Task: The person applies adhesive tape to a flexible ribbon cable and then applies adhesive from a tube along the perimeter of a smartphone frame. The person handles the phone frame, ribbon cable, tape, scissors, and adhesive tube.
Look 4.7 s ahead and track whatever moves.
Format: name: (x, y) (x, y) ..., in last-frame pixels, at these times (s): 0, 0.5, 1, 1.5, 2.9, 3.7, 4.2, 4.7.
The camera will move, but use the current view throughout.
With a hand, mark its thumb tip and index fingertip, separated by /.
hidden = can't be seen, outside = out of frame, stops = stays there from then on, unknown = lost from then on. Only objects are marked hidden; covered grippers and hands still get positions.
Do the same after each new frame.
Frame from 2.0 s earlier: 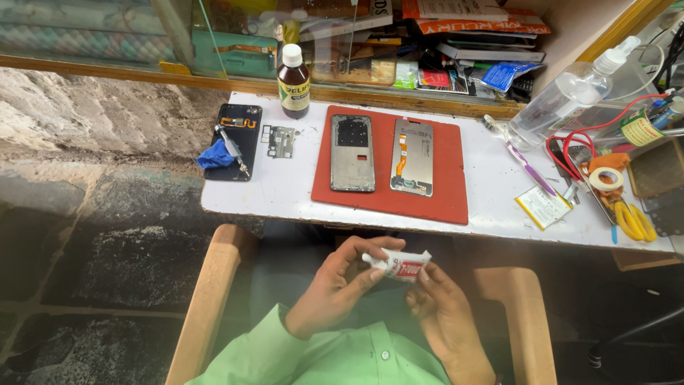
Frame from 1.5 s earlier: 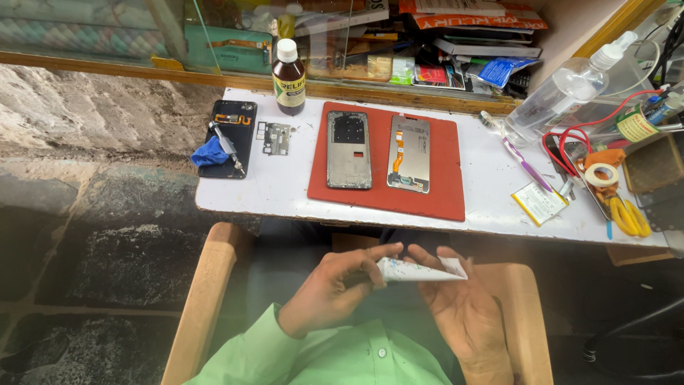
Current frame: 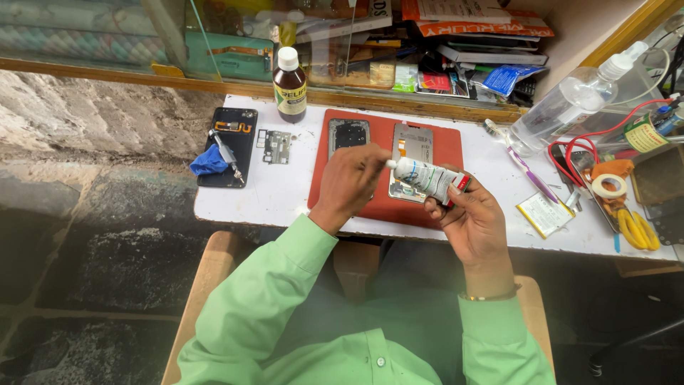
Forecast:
white adhesive tube: (429, 179) (457, 167) (486, 175) (495, 191) (469, 189) (465, 159) (448, 131) (431, 121)
grey smartphone frame: (347, 141) (347, 141) (347, 141) (347, 141) (370, 152) (375, 128) stops
phone display panel with orange ribbon cable: (413, 151) (413, 151) (413, 151) (444, 155) (429, 144) stops
left hand: (389, 147)/(374, 163) (319, 129)/(311, 148) (408, 183)/(391, 147) (450, 189)/(431, 147) (378, 143)/(343, 111) (388, 107)/(386, 88) (385, 109)/(387, 98) (385, 110)/(387, 97)
right hand: (457, 188)/(444, 171) (476, 185)/(472, 166) (498, 194)/(495, 177) (504, 211)/(512, 191) (482, 201)/(488, 188) (479, 179)/(500, 163) (459, 144)/(471, 143) (436, 134)/(449, 124)

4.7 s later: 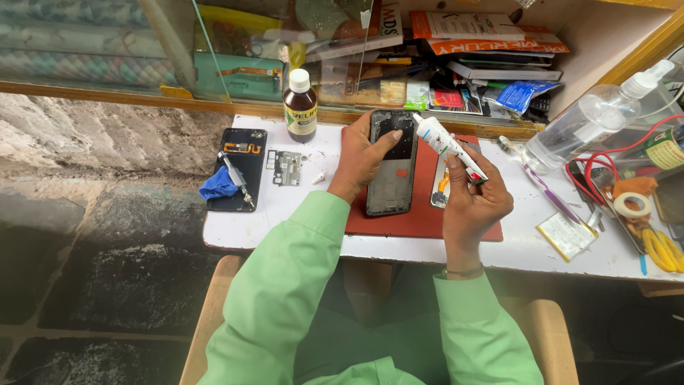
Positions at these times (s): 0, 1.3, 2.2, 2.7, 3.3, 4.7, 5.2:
white adhesive tube: (449, 148) (448, 144) (461, 136) (438, 146) stops
phone display panel with orange ribbon cable: (442, 182) (442, 182) (442, 182) (442, 182) (471, 177) (497, 169) (491, 174)
right hand: (453, 158)/(466, 148) (451, 153)/(462, 145) (465, 146)/(473, 142) (475, 145)/(486, 155) (437, 166)/(511, 143) (505, 151)/(506, 142) (502, 157)/(504, 148)

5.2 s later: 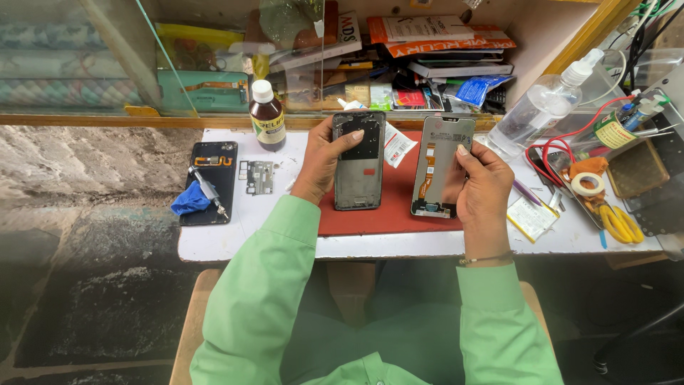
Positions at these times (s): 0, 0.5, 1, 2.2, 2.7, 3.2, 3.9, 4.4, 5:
white adhesive tube: (395, 143) (395, 143) (395, 143) (395, 143) (395, 143) (395, 143) (420, 133) (427, 163) (417, 144)
phone display panel with orange ribbon cable: (441, 167) (440, 171) (449, 169) (458, 138) (446, 149) (430, 182) (418, 179) stops
right hand: (462, 151)/(463, 141) (459, 155)/(459, 146) (468, 157)/(472, 144) (470, 128)/(474, 113) (459, 135)/(460, 123) (435, 150)/(444, 141) (429, 144)/(441, 138) (432, 172)/(443, 164) (434, 164)/(446, 151)

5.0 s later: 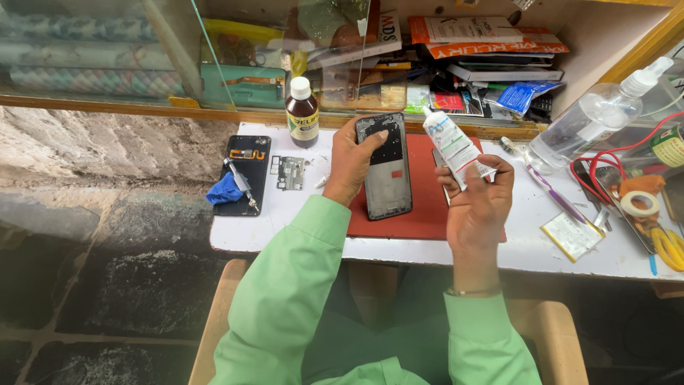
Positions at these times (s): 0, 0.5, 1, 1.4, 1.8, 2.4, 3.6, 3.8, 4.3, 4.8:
white adhesive tube: (454, 147) (446, 152) (443, 147) (431, 147) (429, 148) (428, 148) (380, 174) (373, 172) (371, 172) (375, 188)
left hand: (384, 133)/(384, 120) (385, 134)/(385, 119) (385, 133)/(385, 121) (386, 133)/(387, 122) (387, 134)/(387, 122) (387, 135)/(388, 121) (355, 170)/(341, 158) (357, 170)/(342, 158) (357, 172)/(343, 160) (348, 179)/(332, 169)
right hand: (470, 168)/(484, 155) (462, 167)/(468, 167) (451, 162)/(474, 149) (441, 161)/(453, 150) (437, 161)/(448, 149) (437, 161)/(449, 149) (392, 191)/(400, 176) (385, 188)/(393, 173) (385, 189)/(393, 174) (389, 204)/(396, 188)

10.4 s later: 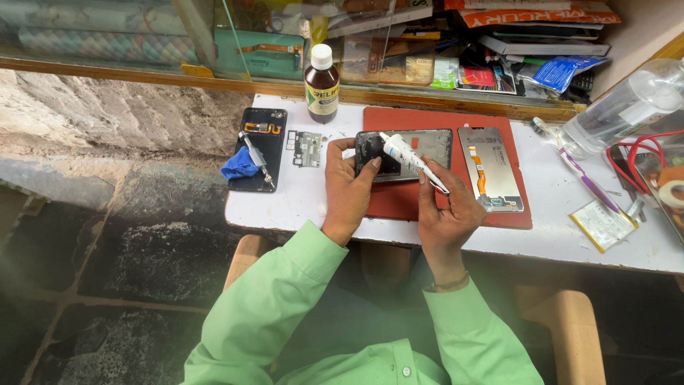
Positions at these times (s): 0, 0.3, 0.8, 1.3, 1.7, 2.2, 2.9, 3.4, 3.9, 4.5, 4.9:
white adhesive tube: (410, 159) (412, 159) (412, 160) (420, 159) (419, 159) (425, 160) stops
right hand: (421, 176)/(430, 161) (422, 176)/(431, 161) (422, 175)/(431, 162) (429, 175)/(438, 161) (428, 175)/(437, 162) (435, 173)/(443, 161) stops

